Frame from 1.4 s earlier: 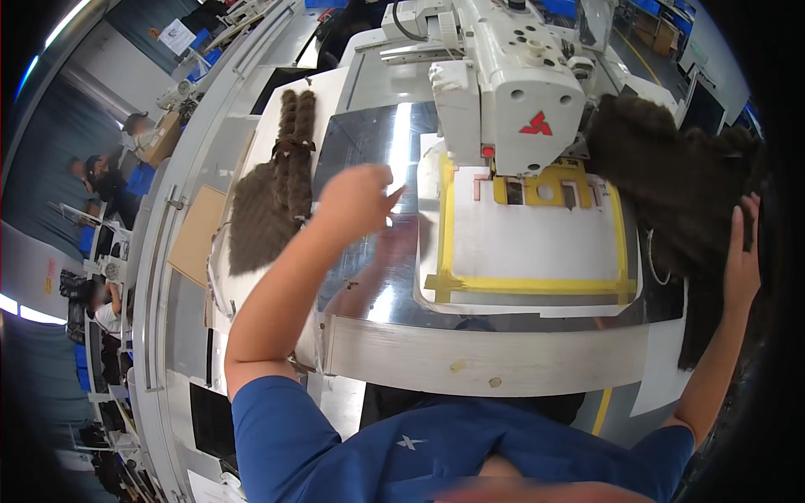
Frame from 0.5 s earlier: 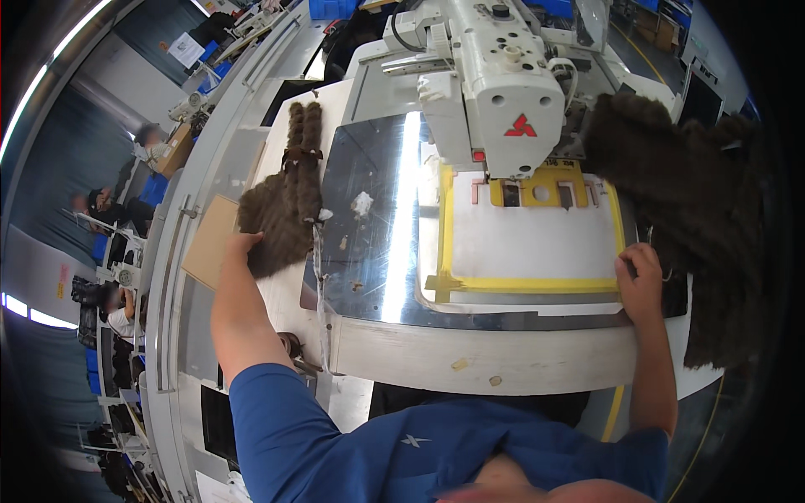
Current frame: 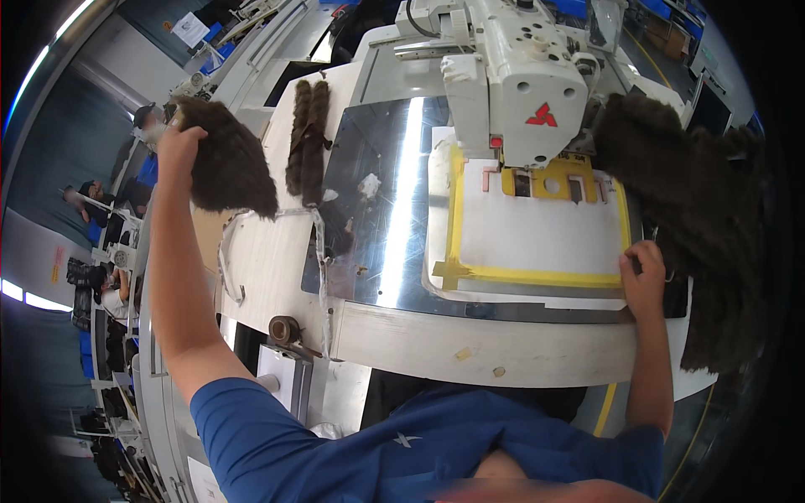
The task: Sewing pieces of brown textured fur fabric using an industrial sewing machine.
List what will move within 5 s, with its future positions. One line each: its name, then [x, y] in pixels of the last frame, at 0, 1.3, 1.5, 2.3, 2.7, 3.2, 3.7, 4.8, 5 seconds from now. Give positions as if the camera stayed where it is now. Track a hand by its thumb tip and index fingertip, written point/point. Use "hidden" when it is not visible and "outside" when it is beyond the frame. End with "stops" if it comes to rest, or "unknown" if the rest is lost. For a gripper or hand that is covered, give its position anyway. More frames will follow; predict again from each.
square brown fur panel with black straps: [230, 161] [578, 295] [607, 296] [568, 323] [553, 312] [555, 318] [548, 305] [557, 301] [558, 303]
left hand: [201, 131]/[198, 124] [501, 237]/[508, 192] [521, 227]/[515, 187] [509, 260]/[498, 259] [496, 248]/[491, 237] [505, 215]/[503, 192] [475, 182]/[473, 160] [489, 246]/[499, 206] [487, 249]/[502, 213]
right hand: [627, 260]/[632, 258] [613, 290]/[607, 227] [633, 287]/[647, 210] [605, 272]/[598, 234] [590, 262]/[582, 231] [578, 243]/[568, 215] [608, 194]/[608, 184] [591, 257]/[596, 249] [594, 248]/[601, 246]

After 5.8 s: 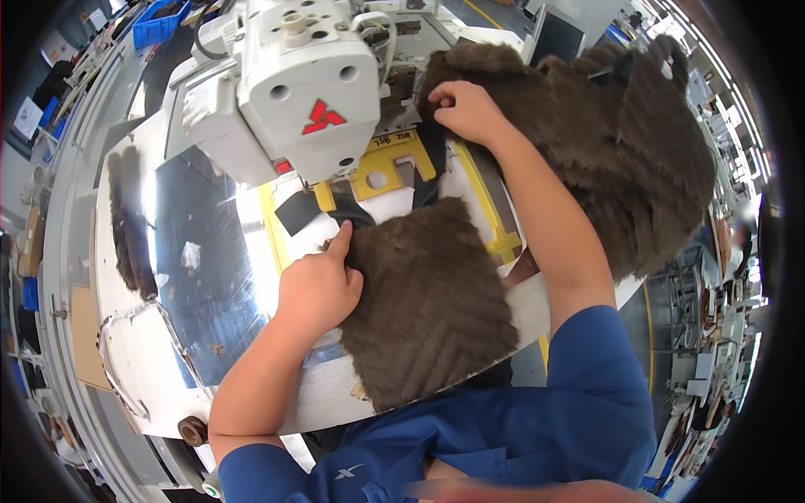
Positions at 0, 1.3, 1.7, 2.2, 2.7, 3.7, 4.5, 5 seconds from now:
square brown fur panel with black straps: [425, 302] [410, 302] [410, 300] [408, 286] [418, 286] [417, 302] [404, 275] [403, 266]
left hand: [346, 274]/[342, 227] [276, 188]/[266, 182] [259, 227]/[250, 223] [268, 145]/[262, 133] [323, 258]/[301, 237] [332, 307]/[329, 242] [318, 261]/[310, 220] [307, 236]/[301, 200]
right hand: [435, 113]/[435, 100] [439, 122]/[442, 118] [439, 123]/[442, 119] [425, 100]/[427, 87] [465, 225]/[465, 206] [468, 256]/[447, 221] [458, 217]/[442, 190] [447, 188]/[434, 163]

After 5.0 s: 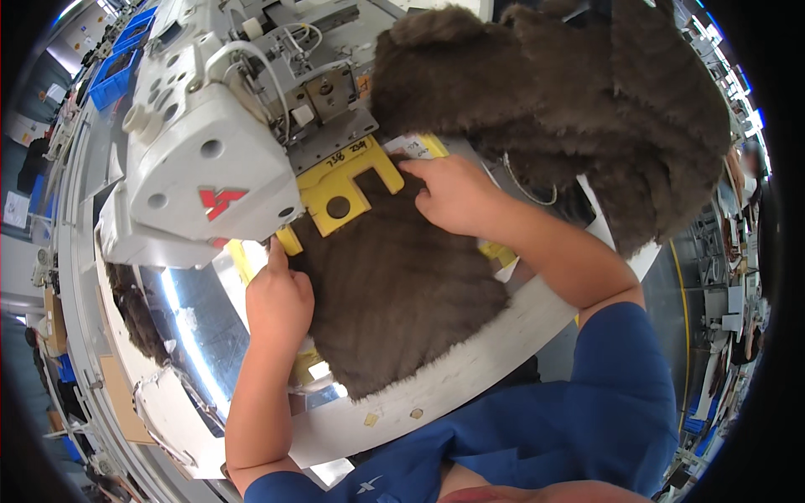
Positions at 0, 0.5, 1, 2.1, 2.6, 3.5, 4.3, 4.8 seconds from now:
square brown fur panel with black straps: [392, 287] [393, 287] [394, 292] [395, 280] [387, 275] [386, 277] [390, 348] [390, 348]
long brown fur strip: [126, 314] [126, 314] [126, 314] [103, 302] [62, 318] [59, 378] hidden [311, 375]
brown fur strip with black tie: [141, 317] [141, 317] [141, 317] [141, 317] [93, 307] [139, 334] stops
left hand: [288, 276]/[274, 239] [289, 286]/[267, 247] [295, 284]/[274, 250] [145, 285]/[135, 291] [50, 325]/[55, 304] unknown
right hand: [423, 190]/[404, 163] [424, 209]/[412, 169] [428, 200]/[410, 165] [433, 188]/[411, 154] [426, 188]/[406, 156] [422, 186]/[401, 154] [407, 326]/[390, 277] [410, 313]/[387, 277]

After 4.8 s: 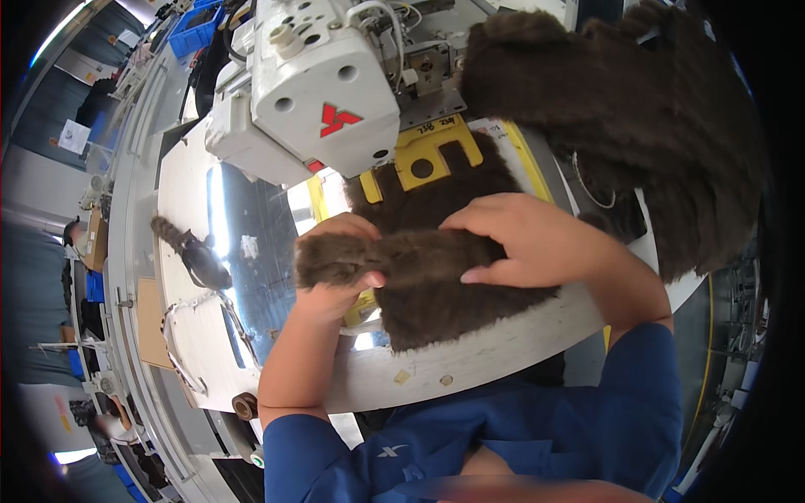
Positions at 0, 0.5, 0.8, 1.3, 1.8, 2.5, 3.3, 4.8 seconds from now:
long brown fur strip: [402, 258] [371, 271] [383, 261] [377, 228] [390, 221] [412, 217] [398, 212] [413, 213]
left hand: [381, 292]/[365, 238] [428, 266]/[420, 246] [436, 263]/[425, 249] [425, 231]/[426, 243] [408, 222]/[399, 197] [387, 211]/[390, 183] [385, 206]/[389, 191] [387, 232]/[397, 191]
right hand: [471, 270]/[457, 233] [428, 289]/[415, 241] [421, 264]/[421, 242] [399, 224]/[402, 214] [399, 185]/[409, 178] [395, 173]/[407, 156] [421, 196]/[402, 184] [422, 188]/[406, 182]

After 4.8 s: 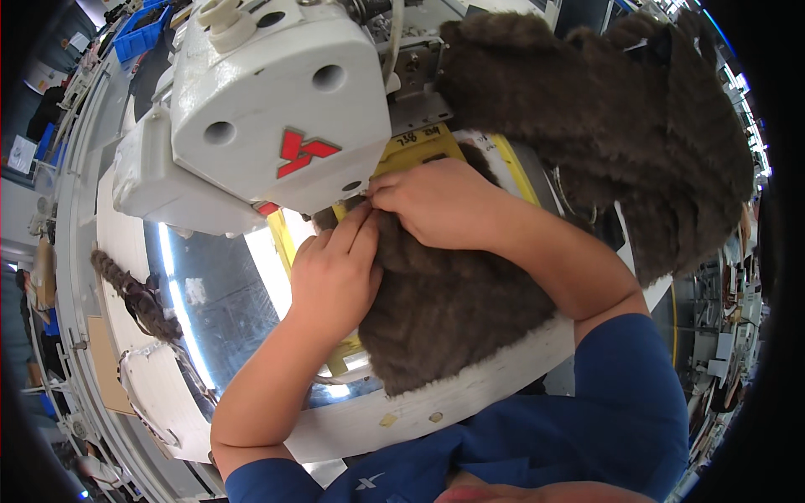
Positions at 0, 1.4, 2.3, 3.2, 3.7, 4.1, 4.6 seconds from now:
square brown fur panel with black straps: [447, 302] [453, 283] [440, 296] [429, 296] [373, 278] [348, 273] [454, 351]
long brown fur strip: [415, 255] [417, 221] [401, 248] [368, 246] [325, 225] [325, 208] [460, 295]
left hand: [360, 263]/[372, 215] [392, 250]/[373, 193] [358, 251]/[341, 205] [342, 264]/[331, 202] [325, 252]/[321, 192] [331, 240]/[319, 183] [442, 313]/[453, 274]
right hand: [400, 210]/[380, 203] [388, 166]/[365, 170] [398, 211]/[362, 209] [374, 234]/[363, 232] [330, 205]/[313, 206] [358, 223]/[353, 195] [494, 294]/[490, 285]

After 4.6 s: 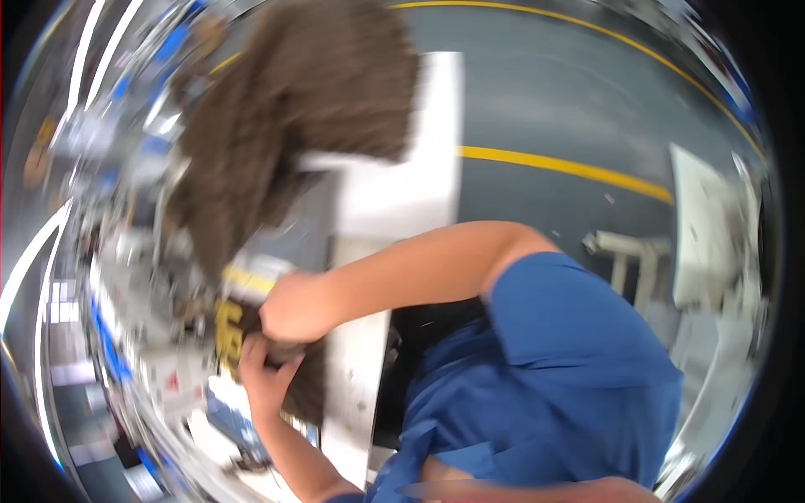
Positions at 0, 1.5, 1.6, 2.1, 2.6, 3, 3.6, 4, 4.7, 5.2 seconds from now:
square brown fur panel with black straps: [302, 380] [265, 389] stops
long brown fur strip: [284, 351] [263, 378] [262, 371] [295, 375] [288, 374] [289, 377] [291, 378] [291, 374] [291, 367] [291, 361]
left hand: [296, 362]/[276, 344] [279, 382]/[265, 374] [269, 382]/[251, 366] [255, 370]/[249, 352] [249, 362]/[248, 354] [250, 365]/[247, 355] [254, 365]/[250, 355] [253, 365]/[249, 353] [263, 370]/[251, 350] [263, 367]/[248, 348]
right hand: [296, 332]/[296, 327] [254, 363]/[248, 357] [247, 345]/[247, 340] [249, 338]/[243, 325] [245, 329]/[240, 331] [252, 333]/[248, 341] [255, 334]/[251, 339] [252, 334]/[249, 337] [244, 321]/[245, 332] [239, 316]/[241, 327]

